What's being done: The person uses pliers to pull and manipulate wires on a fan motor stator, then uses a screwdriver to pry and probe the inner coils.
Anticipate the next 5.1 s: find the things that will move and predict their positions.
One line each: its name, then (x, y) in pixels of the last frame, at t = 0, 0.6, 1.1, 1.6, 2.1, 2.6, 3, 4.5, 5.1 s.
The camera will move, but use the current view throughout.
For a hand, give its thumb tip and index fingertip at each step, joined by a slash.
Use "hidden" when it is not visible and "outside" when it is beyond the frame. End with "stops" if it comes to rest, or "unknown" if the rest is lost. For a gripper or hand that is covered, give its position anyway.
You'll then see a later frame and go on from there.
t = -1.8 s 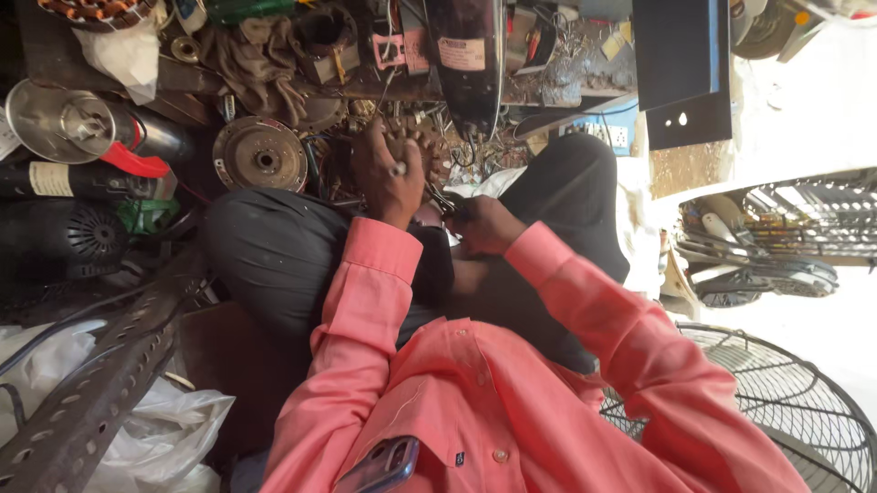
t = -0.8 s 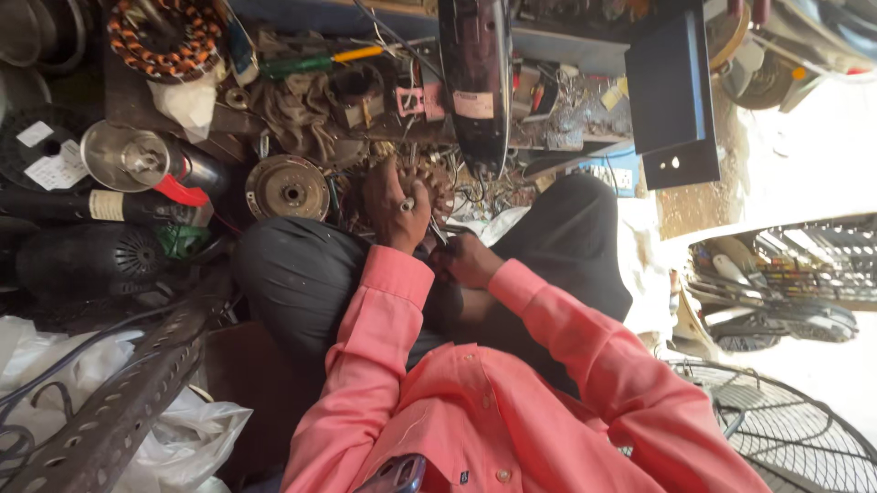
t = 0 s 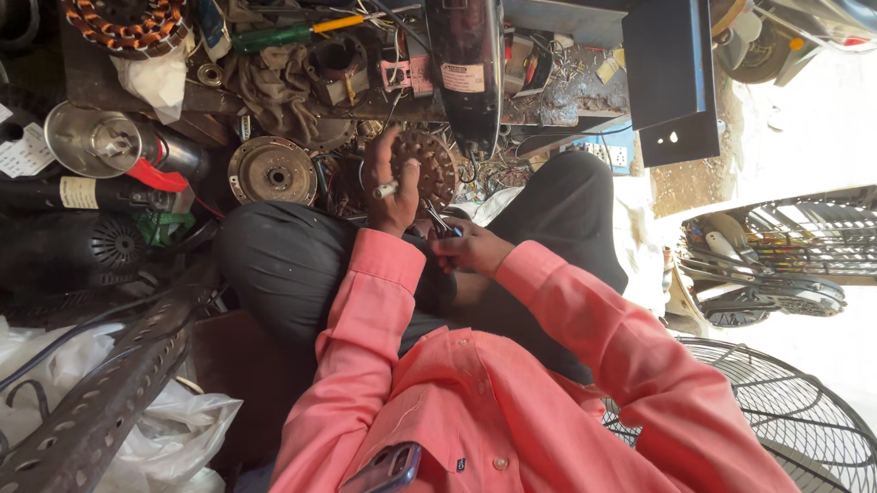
round slotted fan motor stator: (414, 170) (402, 166) (407, 174) (399, 162) (391, 153) (411, 179) (395, 178) (387, 163) (391, 194)
small blue-handled pliers: (441, 225) (431, 212) (442, 207) (431, 213) (596, 96) hidden hidden hidden hidden
long-nose pliers with dark blue handles: hidden hidden hidden hidden hidden outside outside (414, 245) (419, 259)
left hand: (414, 164)/(399, 128) (396, 158)/(375, 129) (405, 161)/(382, 138) (395, 154)/(364, 143) (372, 149)/(376, 141) (386, 169)/(389, 160) (380, 172)/(392, 162) (366, 142)/(387, 125) (377, 169)/(411, 147)
right hand: (433, 252)/(428, 242) (434, 228)/(440, 228) (441, 226)/(448, 224) (447, 230)/(441, 202) (575, 123)/(566, 115) outside outside (422, 236)/(411, 261) (445, 249)/(454, 294)

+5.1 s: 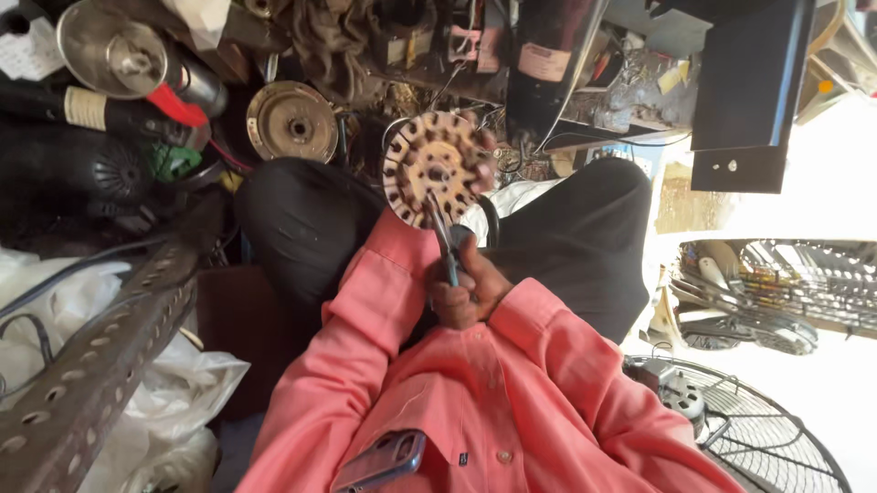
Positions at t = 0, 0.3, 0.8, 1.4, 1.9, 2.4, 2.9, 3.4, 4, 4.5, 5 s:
round slotted fan motor stator: (433, 170) (451, 152) (423, 138) (296, 138) (365, 96) (343, 133) (352, 130) (361, 129) (293, 165) (411, 138) (411, 141)
long-nose pliers with dark blue handles: (445, 244) (475, 226) (475, 176) outside (533, 169) (445, 182) (450, 174) (443, 181) outside outside outside
left hand: (423, 139)/(466, 123) (438, 124)/(446, 91) (420, 115)/(394, 94) (277, 108)/(311, 54) (341, 127)/(392, 78) (302, 126)/(350, 81) (306, 125)/(350, 79) (318, 111)/(363, 78) (348, 84)/(384, 60) (385, 113)/(396, 93) (390, 128)/(395, 109)
right hand: (477, 238)/(478, 287) (461, 240)/(465, 256) (467, 187)/(469, 185) outside (535, 205)/(538, 220) (455, 201)/(457, 197) (460, 185)/(442, 170) (460, 197)/(445, 184) outside outside outside

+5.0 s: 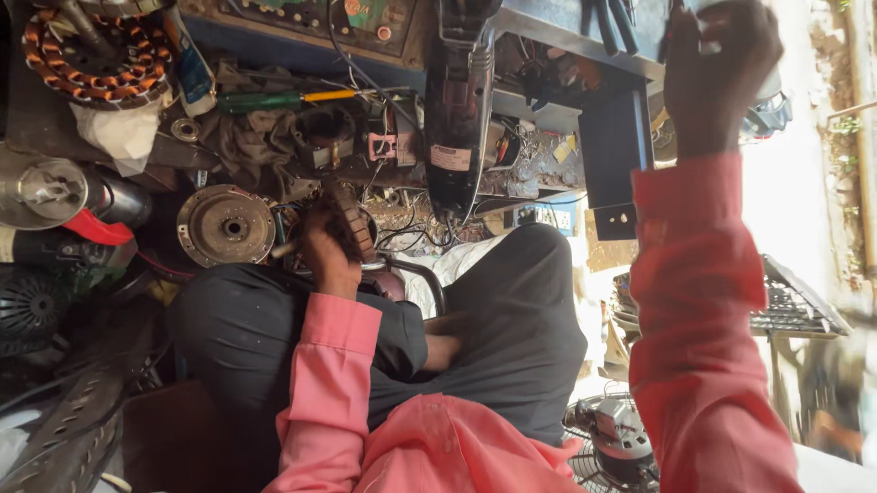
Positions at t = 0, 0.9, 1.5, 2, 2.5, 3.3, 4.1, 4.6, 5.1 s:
round slotted fan motor stator: (348, 222) (357, 217) (373, 226) (374, 221) (377, 221) (382, 225) (381, 231) (383, 226) (371, 227)
small blue-handled pliers: hidden (554, 222) (431, 295) (427, 287) (424, 273) (412, 277) (409, 275) (410, 277) (388, 274)
left hand: (328, 213)/(331, 196) (339, 206)/(333, 201) (365, 209)/(337, 185) (377, 210)/(349, 184) (380, 213)/(354, 187) (380, 221)/(358, 188) (378, 219)/(353, 188) (379, 221)/(360, 186) (367, 219)/(348, 187)
right hand: (678, 38)/(691, 42) (577, 224)/(559, 199) (437, 325)/(430, 316) (432, 304)/(412, 304) (429, 275)/(411, 290) (400, 288)/(411, 290) (406, 294)/(396, 286) (401, 295)/(391, 299) (385, 288)/(391, 279)

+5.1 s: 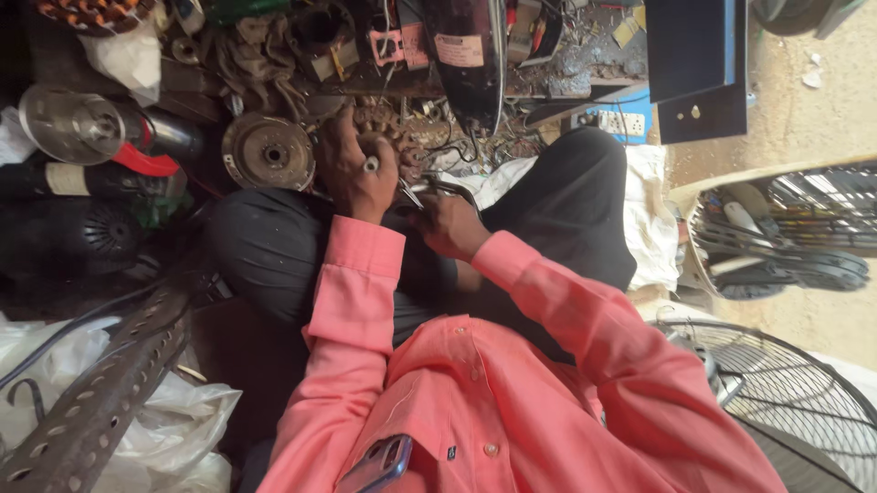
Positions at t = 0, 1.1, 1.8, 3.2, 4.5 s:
round slotted fan motor stator: (382, 148) (385, 144) (393, 144) (395, 140) (401, 145)
small blue-handled pliers: (415, 200) (419, 201) (423, 196) (438, 192) (439, 208)
left hand: (378, 139)/(351, 104) (382, 136)/(358, 96) (389, 140)/(362, 99) (394, 132)/(367, 95) (400, 140)/(377, 105)
right hand: (412, 215)/(420, 206) (421, 214)/(420, 206) (407, 220)/(416, 212) (423, 203)/(417, 213) (445, 227)/(440, 221)

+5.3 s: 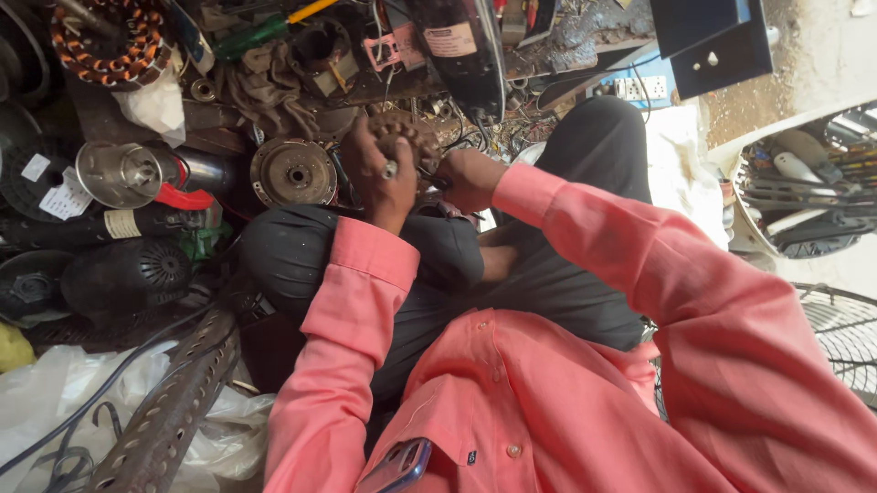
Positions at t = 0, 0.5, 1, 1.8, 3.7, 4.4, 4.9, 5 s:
round slotted fan motor stator: (403, 148) (402, 142) (405, 145) (391, 154) (360, 143) (381, 150) (366, 144) (367, 142)
small blue-handled pliers: (436, 179) (440, 181) (446, 184) (489, 174) hidden hidden hidden hidden
long-nose pliers with dark blue handles: hidden hidden hidden hidden hidden (468, 216) (425, 212) (424, 212)
left hand: (400, 141)/(366, 111) (404, 137)/(365, 107) (401, 141)/(366, 108) (378, 126)/(343, 105) (319, 132)/(357, 108) (361, 131)/(393, 127) (329, 131)/(373, 111) (332, 129)/(371, 110)
right hand: (449, 201)/(446, 194) (442, 196)/(440, 199) (426, 206)/(438, 191) (490, 193)/(481, 187) unknown

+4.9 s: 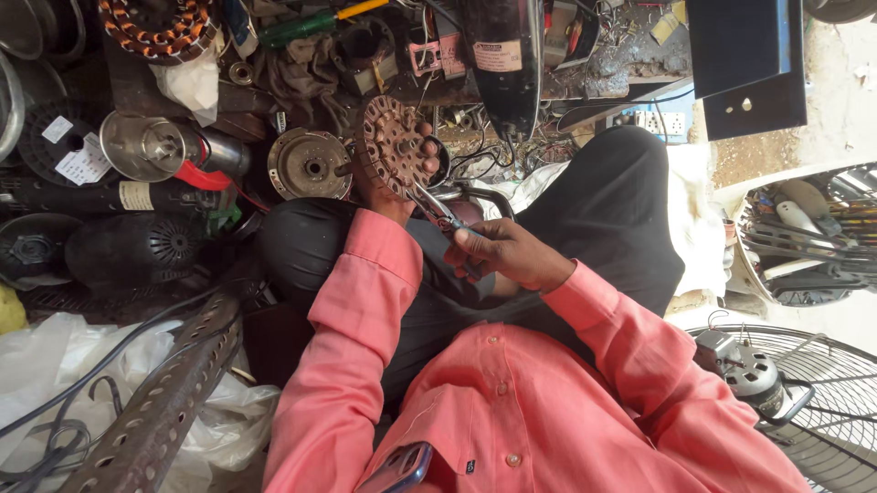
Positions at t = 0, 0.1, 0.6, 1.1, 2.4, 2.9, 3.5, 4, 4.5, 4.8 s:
round slotted fan motor stator: (392, 147) (392, 145) (391, 146) (405, 163) (391, 151) (391, 148) (392, 150) (393, 152) (401, 145) (403, 143)
long-nose pliers with dark blue handles: (444, 219) (443, 219) (440, 207) (431, 233) (453, 175) (454, 174) (454, 178) (455, 178) (457, 178) (487, 207)
left hand: (357, 129)/(403, 115) (360, 128)/(401, 114) (357, 131)/(393, 112) (380, 121)/(421, 111) (368, 134)/(338, 117) (376, 135)/(340, 117) (379, 135)/(345, 119) (383, 138)/(345, 120) (376, 133)/(376, 120) (378, 123)/(408, 120)
right hand: (461, 234)/(451, 260) (461, 233)/(451, 262) (452, 216)/(446, 244) (459, 223)/(468, 266) (465, 183)/(462, 178) (458, 180)/(445, 169) (460, 186)/(458, 181) (456, 186)/(460, 184) (460, 185)/(472, 188) (477, 219)/(481, 223)

